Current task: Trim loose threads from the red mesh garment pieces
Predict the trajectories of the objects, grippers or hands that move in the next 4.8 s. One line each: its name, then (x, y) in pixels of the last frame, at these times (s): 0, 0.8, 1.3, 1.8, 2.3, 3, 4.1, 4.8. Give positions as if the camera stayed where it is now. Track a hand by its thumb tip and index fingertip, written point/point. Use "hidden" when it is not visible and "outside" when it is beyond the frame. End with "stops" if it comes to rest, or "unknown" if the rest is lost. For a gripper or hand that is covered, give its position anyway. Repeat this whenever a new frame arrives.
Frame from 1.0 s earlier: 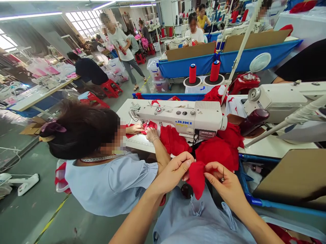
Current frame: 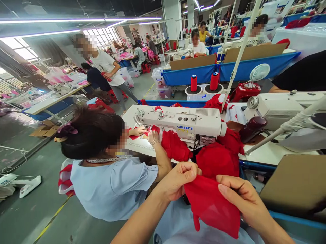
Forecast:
red mesh garment piece: (213, 203) (211, 189) (202, 173) (199, 176) (191, 168) (193, 165) (194, 177) (199, 172)
small metal thread snips: (227, 184) (226, 183) (229, 183) (226, 188) (218, 183) (217, 175) hidden hidden
left hand: (198, 172)/(188, 179) (210, 177)/(210, 176) (194, 160)/(193, 170) (189, 156)/(191, 161) (187, 154)/(190, 159) (188, 154)/(191, 158) (189, 143)/(188, 153) (187, 149)/(187, 155)
right hand: (219, 184)/(233, 203) (205, 179)/(218, 190) (210, 179)/(213, 181) (223, 184)/(208, 184) (200, 178)/(202, 182) (201, 169)/(203, 171) (198, 183)/(209, 198) (216, 176)/(225, 192)

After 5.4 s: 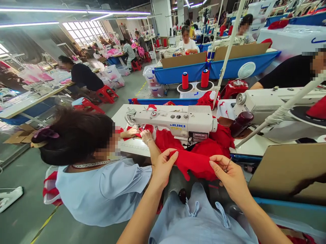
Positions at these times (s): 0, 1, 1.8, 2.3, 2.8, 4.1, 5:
red mesh garment piece: (195, 165) (194, 176) (207, 194) (199, 192) (201, 175) (211, 181) (202, 170)
small metal thread snips: (227, 169) hidden (241, 172) (223, 181) (230, 179) hidden (219, 181)
left hand: (179, 151)/(179, 153) (194, 167)/(196, 166) (192, 161)/(181, 175) (208, 178)/(200, 183) (192, 164)/(189, 166) (196, 161)/(198, 164) (210, 169)/(206, 162)
right hand: (209, 162)/(210, 162) (198, 168)/(197, 169) (220, 170)/(226, 184) (202, 179)/(211, 184) (211, 172)/(217, 182) (222, 172)/(229, 187) (205, 171)/(204, 179)

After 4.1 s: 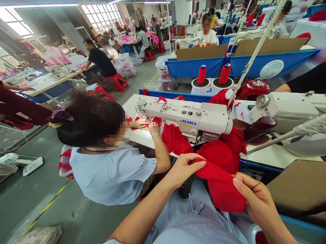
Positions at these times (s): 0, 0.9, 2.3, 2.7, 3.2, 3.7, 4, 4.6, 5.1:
red mesh garment piece: (222, 186) (213, 173) (211, 169) (222, 179) (212, 175) (218, 173) (220, 173) (223, 180) (214, 178)
small metal thread snips: hidden (231, 188) hidden hidden (237, 178) (250, 176) (253, 182) (248, 183) (243, 184)
left hand: (208, 163)/(208, 165) (223, 174)/(218, 165) (213, 166)/(219, 161) (220, 174)/(220, 176) (217, 171)/(219, 173) (217, 166)/(221, 168) (218, 165)/(221, 166) (205, 173)/(201, 173) (203, 158)/(194, 168)
right hand: (234, 179)/(239, 196) (216, 175)/(213, 182) (219, 175)/(213, 166) (228, 163)/(224, 164) (219, 169)/(216, 166) (231, 165)/(223, 162) (236, 166)/(231, 166) (244, 162)/(233, 165) (231, 173)/(224, 177)

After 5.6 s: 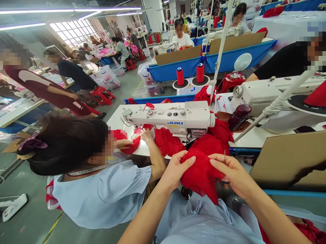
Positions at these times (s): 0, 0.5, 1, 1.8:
red mesh garment piece: (201, 174) (196, 165) stops
small metal thread snips: (225, 166) (224, 163) (223, 162) (232, 165)
left hand: (198, 158)/(195, 159) (194, 155)/(191, 157) (192, 155)/(189, 157) (192, 154)/(192, 156)
right hand: (209, 160)/(206, 165) (207, 159)/(204, 163) (203, 159)/(203, 162) (217, 157)/(218, 160)

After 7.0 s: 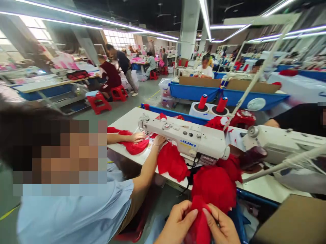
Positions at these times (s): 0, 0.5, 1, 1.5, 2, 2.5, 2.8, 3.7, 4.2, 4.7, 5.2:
red mesh garment piece: (200, 220) (207, 218) (214, 216) (203, 202) (198, 209) (191, 210) (178, 204) (182, 200) (187, 202) (182, 204) (175, 203)
small metal thread snips: hidden hidden hidden (229, 212) (221, 209) (220, 209) (216, 215) (215, 213) (218, 214) (211, 219) (202, 226)
left hand: (199, 211)/(196, 220) (169, 129)/(167, 135) (196, 181)/(197, 180) (187, 190)/(189, 190) (186, 191)/(192, 191) (174, 181)/(185, 185) (175, 185)/(177, 189) (171, 188)/(180, 185) (177, 192)/(184, 190) (173, 184)/(178, 190) (166, 179)/(169, 190)

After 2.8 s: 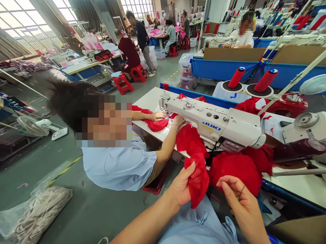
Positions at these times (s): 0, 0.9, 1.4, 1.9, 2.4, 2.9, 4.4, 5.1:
red mesh garment piece: (197, 178) (201, 175) (205, 178) (201, 179) (193, 177) (203, 185) (206, 184) (203, 188)
small metal thread snips: (238, 197) (236, 194) (240, 195) (232, 198) (220, 201) (219, 196) (231, 190) (239, 193)
left hand: (195, 162)/(196, 166) (191, 164)/(200, 162) (197, 168)/(203, 167) (193, 160)/(197, 166) (186, 154)/(187, 165) (204, 170)/(198, 180) (199, 170)/(199, 178) (211, 182)/(205, 175)
right hand: (220, 182)/(220, 181) (220, 182)/(220, 181) (224, 183)/(221, 181) (218, 186)/(214, 185) (207, 191)/(207, 200) (205, 185)/(203, 188) (217, 176)/(215, 180) (222, 180)/(219, 184)

